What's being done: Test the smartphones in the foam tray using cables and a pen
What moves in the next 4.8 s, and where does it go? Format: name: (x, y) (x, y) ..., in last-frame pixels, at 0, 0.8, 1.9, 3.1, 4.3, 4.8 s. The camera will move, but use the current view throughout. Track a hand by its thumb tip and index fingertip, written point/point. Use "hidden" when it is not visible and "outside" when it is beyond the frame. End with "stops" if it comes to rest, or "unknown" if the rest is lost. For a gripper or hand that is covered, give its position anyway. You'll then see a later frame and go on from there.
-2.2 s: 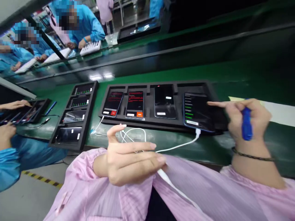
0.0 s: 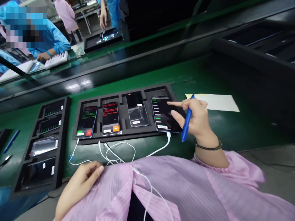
blue pen: (188, 119) (173, 146) (157, 156) (137, 162) (172, 151) (175, 137)
white multi-head charging cable: (145, 156) (140, 165) (141, 168) (124, 171) (121, 166) (121, 166)
left hand: (104, 166)/(102, 177) (114, 155)/(112, 147) (117, 157)/(117, 163) (90, 157)/(79, 134) (63, 136)/(68, 120) (67, 136)/(78, 120)
right hand: (171, 111)/(183, 113) (164, 135)/(173, 141) (142, 148)/(150, 149) (129, 151)/(134, 155) (151, 138)/(161, 147) (162, 127)/(182, 133)

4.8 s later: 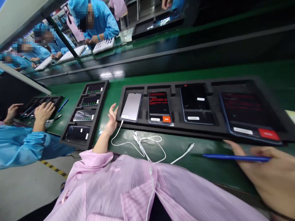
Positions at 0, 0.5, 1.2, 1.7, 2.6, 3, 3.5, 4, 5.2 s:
blue pen: (237, 158) (212, 156) (178, 154) (164, 174) (195, 173) (239, 189) (227, 176) (227, 178) (168, 127)
white multi-head charging cable: (150, 160) (145, 158) (139, 155) (134, 152) (175, 158) (180, 161) (179, 157) (182, 148) (128, 124)
white earphone cable: (151, 172) (151, 172) (156, 170) (146, 161) (135, 169) (141, 170) stops
left hand: (107, 112)/(115, 102) (127, 152)/(123, 158) (128, 151)/(124, 152) (105, 136)/(104, 136) (118, 150)/(120, 150) (184, 172)/(169, 153) (180, 162)/(169, 150) (184, 158)/(172, 160) (124, 121)/(125, 129)

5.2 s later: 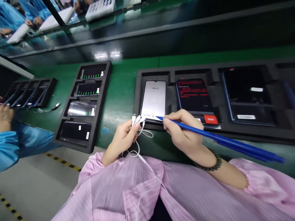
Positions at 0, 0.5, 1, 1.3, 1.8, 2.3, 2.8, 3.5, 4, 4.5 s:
blue pen: (217, 139) (203, 139) (206, 141) (203, 141) (205, 142) (204, 142) (174, 129) (182, 141) (173, 139) (173, 123)
white multi-head charging cable: (137, 122) (137, 124) (131, 125) (132, 125) (133, 125) (133, 127) (134, 126) (132, 125) (143, 123) (143, 124)
white earphone cable: (142, 159) (142, 159) (142, 159) (142, 159) (142, 159) (142, 159) (142, 159) (142, 159) (135, 156) (139, 155)
left hand: (139, 123)/(138, 131) (138, 127)/(137, 135) (134, 128)/(130, 136) (136, 128)/(133, 134) (138, 128)/(134, 134) (140, 129)/(131, 136) (141, 128)/(133, 135) (142, 125)/(137, 131) (141, 125)/(138, 133) (160, 132)/(141, 131)
right hand: (164, 120)/(165, 125) (165, 120)/(165, 126) (168, 121)/(168, 126) (167, 122)/(168, 129) (168, 122)/(167, 128) (168, 124)/(167, 130) (160, 110)/(157, 110) (159, 122)/(162, 120) (159, 122)/(161, 121) (164, 113)/(166, 111)

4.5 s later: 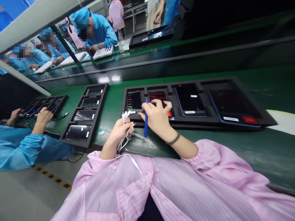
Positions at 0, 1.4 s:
blue pen: (147, 118) (157, 98)
white multi-head charging cable: (126, 118) (142, 119)
white earphone cable: (134, 162) (142, 166)
left hand: (136, 122)/(125, 124) (158, 121)/(143, 124)
right hand: (140, 112)/(141, 111) (154, 93)/(155, 92)

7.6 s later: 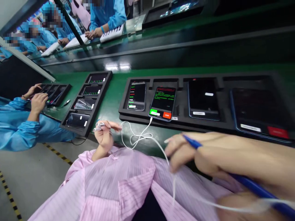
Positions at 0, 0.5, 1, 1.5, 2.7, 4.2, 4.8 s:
blue pen: hidden (179, 135) (176, 121) (182, 119) (201, 125) (201, 127) (190, 120)
white multi-head charging cable: (100, 127) (139, 116) (147, 129) (149, 130) (151, 125) stops
left hand: (104, 126)/(111, 129) (144, 119)/(137, 121) (149, 126)/(139, 129) (147, 126)/(140, 130) (152, 125)/(149, 128) (151, 125)/(151, 127) (152, 126)/(152, 128)

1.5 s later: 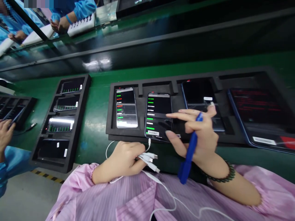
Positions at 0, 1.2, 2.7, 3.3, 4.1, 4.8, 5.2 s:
blue pen: (191, 148) (218, 158) (218, 160) (206, 157) (188, 156) (187, 161) (186, 154)
white multi-head charging cable: (148, 160) (149, 149) (148, 152) (150, 153) (149, 151) (138, 141) (138, 141)
left hand: (145, 154)/(137, 161) (151, 149)/(147, 152) (148, 149)/(149, 151) (150, 151)/(150, 153) (147, 153)/(146, 153) (150, 147)/(143, 143) (162, 152)/(145, 140)
right hand: (167, 129)/(183, 136) (173, 137)/(187, 152) (177, 138)/(194, 153) (176, 133)/(172, 130) (161, 138)/(162, 130) (160, 140)/(163, 134) (162, 137)/(162, 130)

